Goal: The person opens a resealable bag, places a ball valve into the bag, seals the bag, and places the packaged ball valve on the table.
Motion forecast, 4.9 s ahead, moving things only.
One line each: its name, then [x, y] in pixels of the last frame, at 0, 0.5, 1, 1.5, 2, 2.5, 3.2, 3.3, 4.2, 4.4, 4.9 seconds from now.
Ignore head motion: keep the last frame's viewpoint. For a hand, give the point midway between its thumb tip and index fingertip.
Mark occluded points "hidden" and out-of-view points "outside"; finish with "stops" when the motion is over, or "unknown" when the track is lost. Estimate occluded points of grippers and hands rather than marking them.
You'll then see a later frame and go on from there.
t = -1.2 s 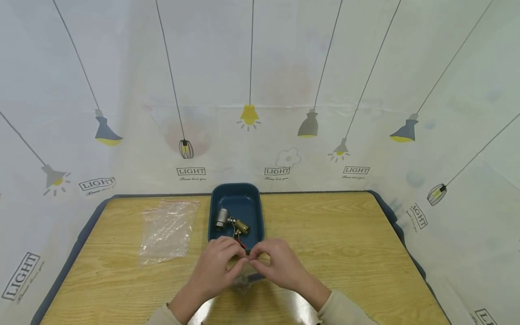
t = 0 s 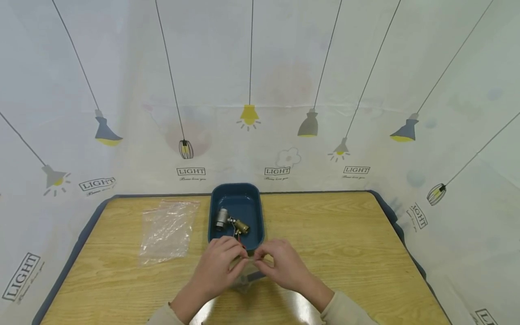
left hand: [250, 254] [248, 255] [248, 254] [249, 255] [247, 255] [246, 255] [245, 255] [244, 255] [244, 255] [243, 253] [236, 251]
right hand: [255, 257] [256, 256] [257, 257] [255, 256] [257, 256] [261, 255] [264, 255] [264, 255] [268, 254] stops

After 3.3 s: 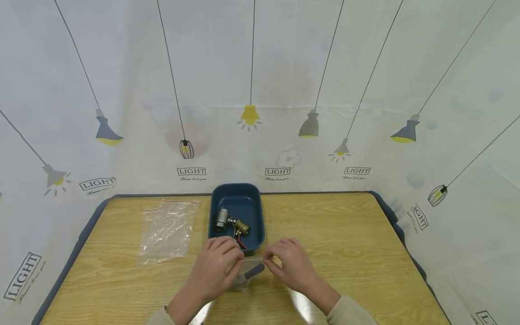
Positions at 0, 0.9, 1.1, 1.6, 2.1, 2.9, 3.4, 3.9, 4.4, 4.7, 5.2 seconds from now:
right hand: [264, 255] [269, 254] [269, 254] [271, 254] [258, 252] [243, 254] [249, 253] [261, 251] [271, 252] [271, 253] [267, 256]

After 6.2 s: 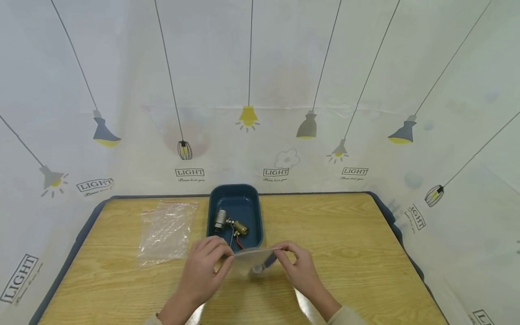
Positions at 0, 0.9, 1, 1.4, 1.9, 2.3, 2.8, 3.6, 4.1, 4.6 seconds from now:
clear zip bag containing a blue-handled ball valve: [256, 264] [278, 259] [282, 256] [298, 249] [313, 240] [330, 236] [330, 234] [325, 237] stops
left hand: [236, 252] [238, 254] [235, 254] [223, 254] [215, 254] [209, 255] [208, 257] [207, 260] [197, 253] [185, 242]
right hand: [274, 246] [294, 240] [297, 239] [313, 230] [328, 218] [340, 216] [337, 214] [333, 217] [325, 216] [289, 233]

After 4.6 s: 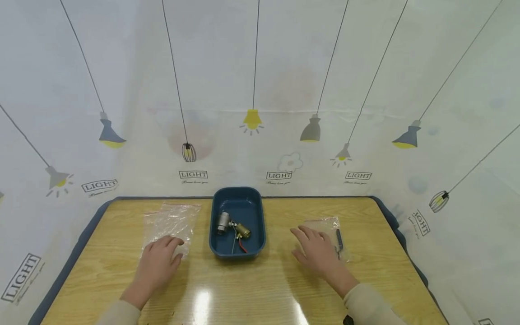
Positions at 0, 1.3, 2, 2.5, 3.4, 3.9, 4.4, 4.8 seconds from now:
empty clear zip bag: [171, 231] [175, 231] [176, 242] [176, 247] [174, 251] [185, 267] [228, 288] [242, 290]
left hand: [187, 244] [177, 229] [169, 226] [171, 237] [174, 227] [185, 246] [231, 267] [240, 268]
right hand: [291, 236] [260, 254] [260, 257] [262, 258] [261, 257] [260, 253] [248, 260] [251, 261]

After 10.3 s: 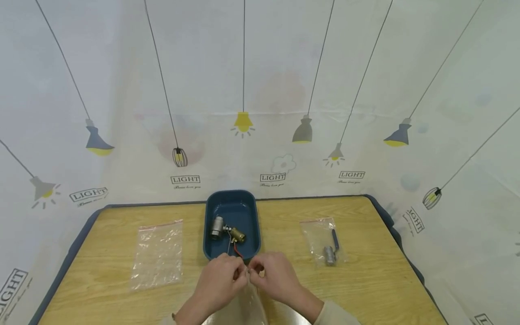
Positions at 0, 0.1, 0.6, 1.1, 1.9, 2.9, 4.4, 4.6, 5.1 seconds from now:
empty clear zip bag: [240, 304] [240, 304] [235, 304] [235, 303] [235, 297] stops
left hand: [245, 269] [245, 268] [246, 262] [246, 261] [242, 257] [240, 253] stops
right hand: [250, 267] [249, 266] [247, 268] [248, 266] [254, 272] [260, 278] [259, 281] [255, 279] [252, 274]

